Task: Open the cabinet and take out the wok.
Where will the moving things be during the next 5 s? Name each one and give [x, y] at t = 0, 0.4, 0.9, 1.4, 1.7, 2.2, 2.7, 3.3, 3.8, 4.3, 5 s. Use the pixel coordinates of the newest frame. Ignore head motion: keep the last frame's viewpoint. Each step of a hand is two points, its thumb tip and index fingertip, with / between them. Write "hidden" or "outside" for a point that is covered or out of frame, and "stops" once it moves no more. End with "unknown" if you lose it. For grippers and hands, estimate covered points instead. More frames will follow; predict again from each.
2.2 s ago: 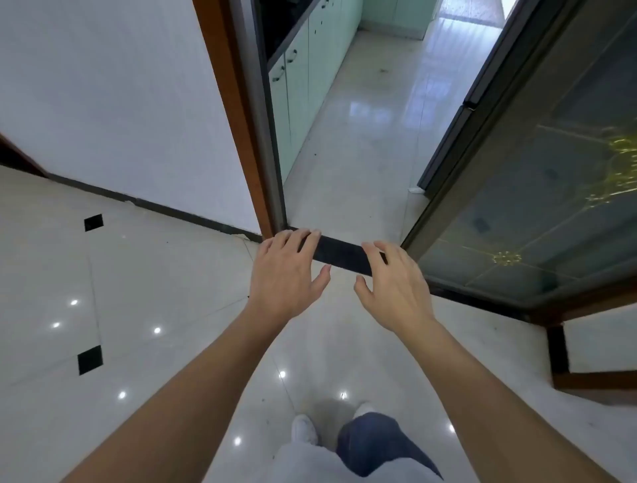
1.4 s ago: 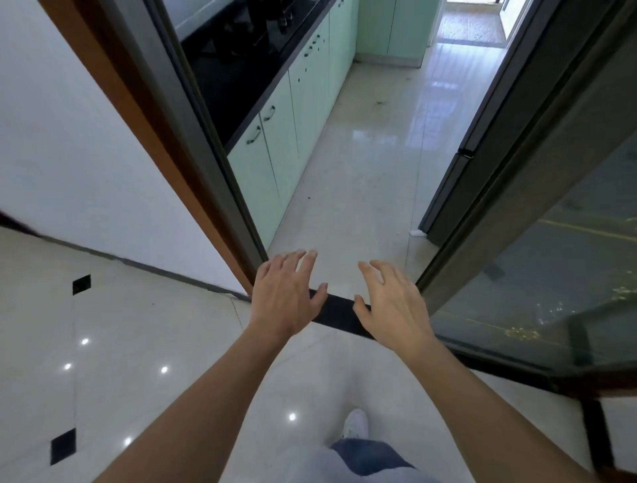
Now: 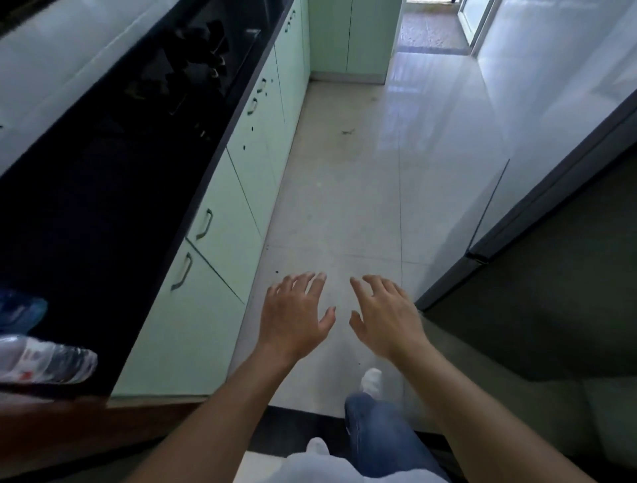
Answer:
pale green cabinet door: [189, 324] [189, 324] [189, 324] [189, 324] [189, 324] [189, 324] [190, 321] [212, 353] [208, 361] [211, 392] [206, 399]
pale green cabinet door: [229, 224] [229, 224] [229, 224] [229, 224] [229, 224] [229, 224] [233, 219] [260, 201] [265, 192] [273, 184] [227, 244]
left hand: [333, 306]/[320, 274] [329, 213]/[312, 198] [284, 182]/[262, 177] [217, 222]/[192, 224] [199, 249]/[174, 256] [210, 262]/[182, 265] [237, 281]/[208, 275] [282, 307]/[253, 321] [272, 318]/[236, 310] [277, 343]/[246, 354] [219, 315]/[195, 323]
right hand: [350, 312]/[355, 276] [355, 213]/[354, 187] [314, 181]/[303, 163] [242, 197]/[225, 183] [227, 218]/[209, 206] [223, 237]/[205, 230] [246, 230]/[229, 231] [300, 199]/[288, 200] [304, 199]/[279, 186] [309, 201]/[292, 189] [249, 267]/[232, 257]

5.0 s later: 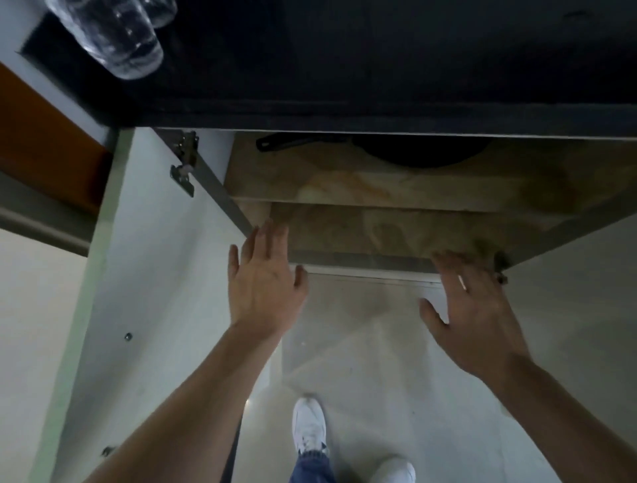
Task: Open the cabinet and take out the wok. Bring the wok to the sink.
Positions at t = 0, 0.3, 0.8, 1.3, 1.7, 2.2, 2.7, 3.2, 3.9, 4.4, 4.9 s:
black wok with long handle: [420, 148] [420, 148] [419, 144] [405, 144] [402, 147] [391, 152] [391, 161] [410, 223] outside hidden hidden
left hand: [303, 264]/[283, 225] [314, 224]/[296, 179] [304, 187]/[297, 131] [354, 203]/[343, 179] [350, 212]/[354, 217] [366, 244]/[368, 262] [365, 265]/[367, 285] [374, 430]/[377, 462] unknown
right hand: [422, 302]/[440, 259] [345, 235]/[359, 200] [345, 218]/[352, 184] [346, 160]/[343, 186] [343, 187]/[343, 190] [343, 217]/[354, 235] [340, 233]/[357, 245] [340, 359]/[360, 373] outside unknown

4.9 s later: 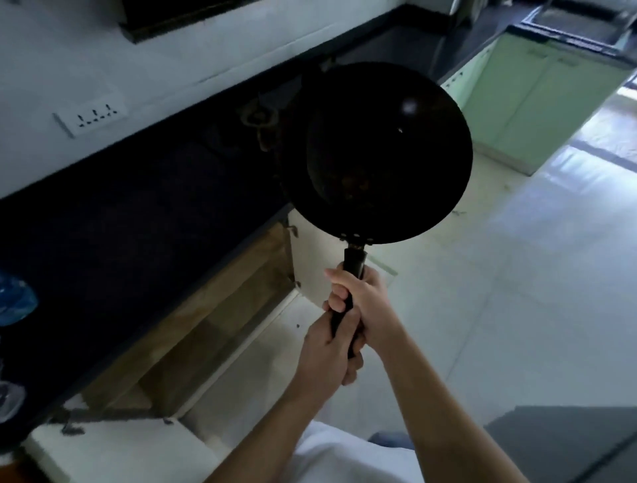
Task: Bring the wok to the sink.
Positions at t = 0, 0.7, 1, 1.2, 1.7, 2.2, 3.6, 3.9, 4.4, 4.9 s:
black wok with long handle: [374, 153] [523, 150] [603, 129] outside outside outside [615, 1] outside outside outside
left hand: [354, 310]/[353, 340] [456, 265]/[450, 283] [535, 231]/[533, 243] [576, 216]/[576, 227] [595, 182]/[585, 195] [584, 113]/[583, 118] [590, 47]/[590, 48] [571, 26]/[570, 29] [566, 18]/[566, 21] [582, 11]/[581, 15]
right hand: [324, 275]/[343, 285] [438, 231]/[454, 239] [516, 201]/[531, 207] [554, 189]/[569, 194] [582, 158]/[595, 161] [573, 99]/[582, 100] [579, 38]/[589, 36] [562, 18]/[574, 14] [558, 12]/[567, 10] [572, 7]/[582, 4]

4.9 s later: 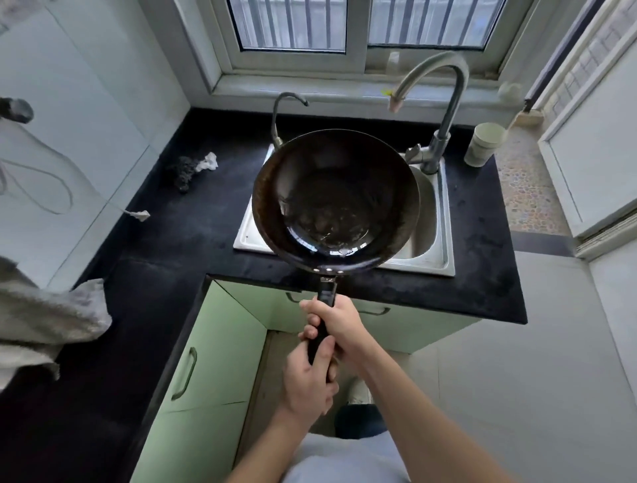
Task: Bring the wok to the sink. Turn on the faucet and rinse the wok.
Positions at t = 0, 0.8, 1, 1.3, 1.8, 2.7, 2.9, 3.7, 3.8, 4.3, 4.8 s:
black wok with long handle: [336, 201] [348, 185] [348, 185] [342, 184] [333, 186] [340, 184] [343, 184] stops
left hand: [328, 341]/[328, 362] [334, 287]/[332, 301] [332, 283]/[330, 296] [328, 280]/[327, 294] [323, 277]/[322, 292] [324, 271]/[322, 279] [323, 267]/[324, 281] [327, 264]/[329, 281] stops
right hand: [300, 306]/[318, 312] [313, 263]/[327, 265] [313, 259]/[325, 261] [308, 256]/[319, 258] [302, 258]/[308, 262] [418, 180]/[417, 176] [427, 163]/[419, 154] [419, 166]/[416, 152] [417, 166]/[415, 152] [415, 168]/[414, 152] [410, 175]/[415, 162]

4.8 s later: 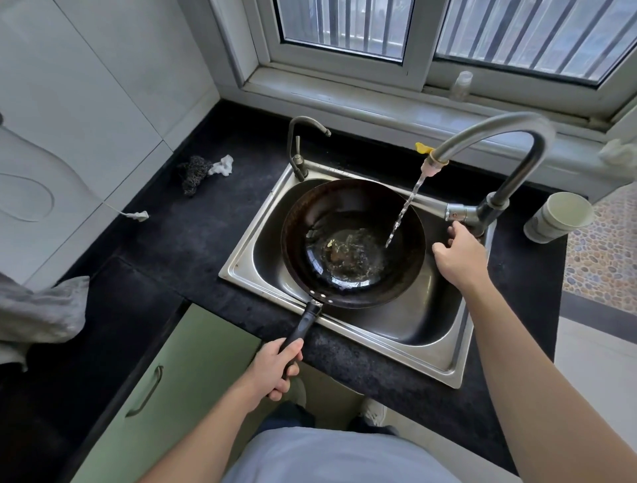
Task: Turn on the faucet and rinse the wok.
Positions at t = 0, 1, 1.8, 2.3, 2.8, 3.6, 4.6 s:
black wok with long handle: [353, 243] [335, 240] [334, 203] [342, 233] [328, 215] [333, 224] [320, 230]
left hand: [302, 341]/[299, 360] [290, 340]/[286, 360] [297, 318]/[297, 340] [298, 347]/[293, 370] [293, 326]/[291, 349] [295, 334]/[290, 359] [287, 337]/[284, 364]
right hand: [438, 248]/[450, 228] [286, 315]/[285, 321] [286, 278]/[293, 286] [289, 310]/[297, 314] [282, 294]/[288, 298] [282, 303]/[290, 309] [274, 309]/[281, 320]

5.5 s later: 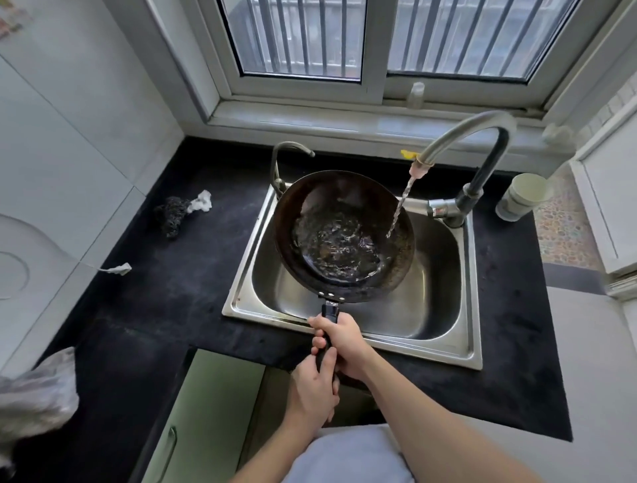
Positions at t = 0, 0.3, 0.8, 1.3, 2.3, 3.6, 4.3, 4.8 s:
black wok with long handle: [344, 236] [345, 225] [348, 248] [359, 282] [333, 244] [321, 233] [302, 239] [307, 244]
left hand: [330, 351]/[334, 377] [335, 342]/[338, 368] [325, 363]/[329, 389] [325, 387]/[332, 416] [309, 368]/[315, 390] [306, 363]/[315, 387] [299, 369]/[300, 408] [289, 376]/[305, 405]
right hand: [308, 324]/[319, 329] [312, 315]/[321, 317] [306, 331]/[316, 341] [316, 359]/[324, 368] [288, 326]/[299, 334] [279, 327]/[293, 332] [273, 342]/[283, 340] [271, 336]/[285, 351]

